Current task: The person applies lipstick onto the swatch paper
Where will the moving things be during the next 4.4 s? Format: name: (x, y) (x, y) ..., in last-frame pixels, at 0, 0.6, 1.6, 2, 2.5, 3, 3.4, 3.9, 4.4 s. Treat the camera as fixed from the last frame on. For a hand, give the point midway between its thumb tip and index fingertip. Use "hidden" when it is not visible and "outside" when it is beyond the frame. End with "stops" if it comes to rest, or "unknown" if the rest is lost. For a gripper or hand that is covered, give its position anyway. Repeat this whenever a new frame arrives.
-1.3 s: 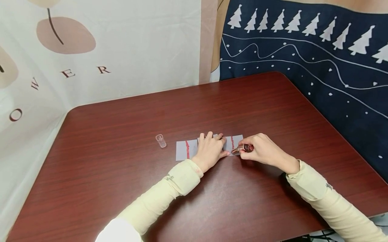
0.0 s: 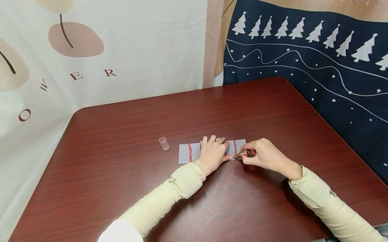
red lipstick in silver tube: (245, 153) (245, 154) (246, 153) (247, 151) (245, 142) (248, 121) (240, 129) (236, 131) (235, 131)
left hand: (226, 151) (226, 151) (226, 151) (226, 151) (226, 149) (242, 136) (238, 127) (233, 130) (231, 127)
right hand: (238, 155) (239, 156) (240, 156) (241, 152) (243, 140) (250, 125) (241, 134) (237, 138) (233, 135)

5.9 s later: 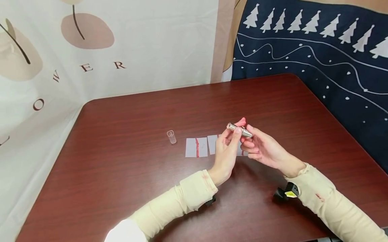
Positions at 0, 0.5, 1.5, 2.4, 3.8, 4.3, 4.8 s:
red lipstick in silver tube: (239, 130) (238, 132) (242, 132) (239, 138) (241, 138) (240, 139) (236, 142)
clear plastic lipstick cap: (172, 137) (172, 137) (172, 137) (174, 133) (212, 141) (219, 140) (225, 143)
left hand: (238, 125) (236, 127) (163, 135) (171, 138) (205, 145) (212, 144) (218, 145)
right hand: (241, 134) (238, 135) (242, 136) (238, 143) (242, 140) (241, 141) (237, 143)

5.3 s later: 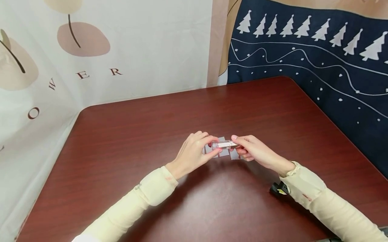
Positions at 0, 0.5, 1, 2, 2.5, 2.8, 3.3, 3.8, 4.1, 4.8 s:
red lipstick in silver tube: (229, 145) (226, 147) (224, 143) (217, 115) stops
clear plastic lipstick cap: (221, 145) (220, 147) (219, 143) (216, 111) stops
swatch paper with red stripe: (235, 155) (235, 155) (235, 155) (235, 155) (235, 155) (235, 155) (235, 155) (235, 155) (240, 148) (239, 144)
left hand: (215, 148) (214, 150) (215, 145) (212, 114) (212, 116) (212, 118) (196, 119) (182, 133) (187, 148) (206, 162)
right hand: (228, 146) (223, 147) (223, 144) (239, 142) (238, 145) (239, 145) (247, 138) (246, 137) (243, 147) (241, 150)

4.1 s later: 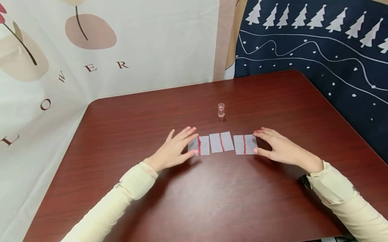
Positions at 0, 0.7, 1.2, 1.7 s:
left hand: (192, 143) (211, 157) (210, 151) (183, 152)
right hand: (249, 143) (246, 145) (246, 142) (257, 149)

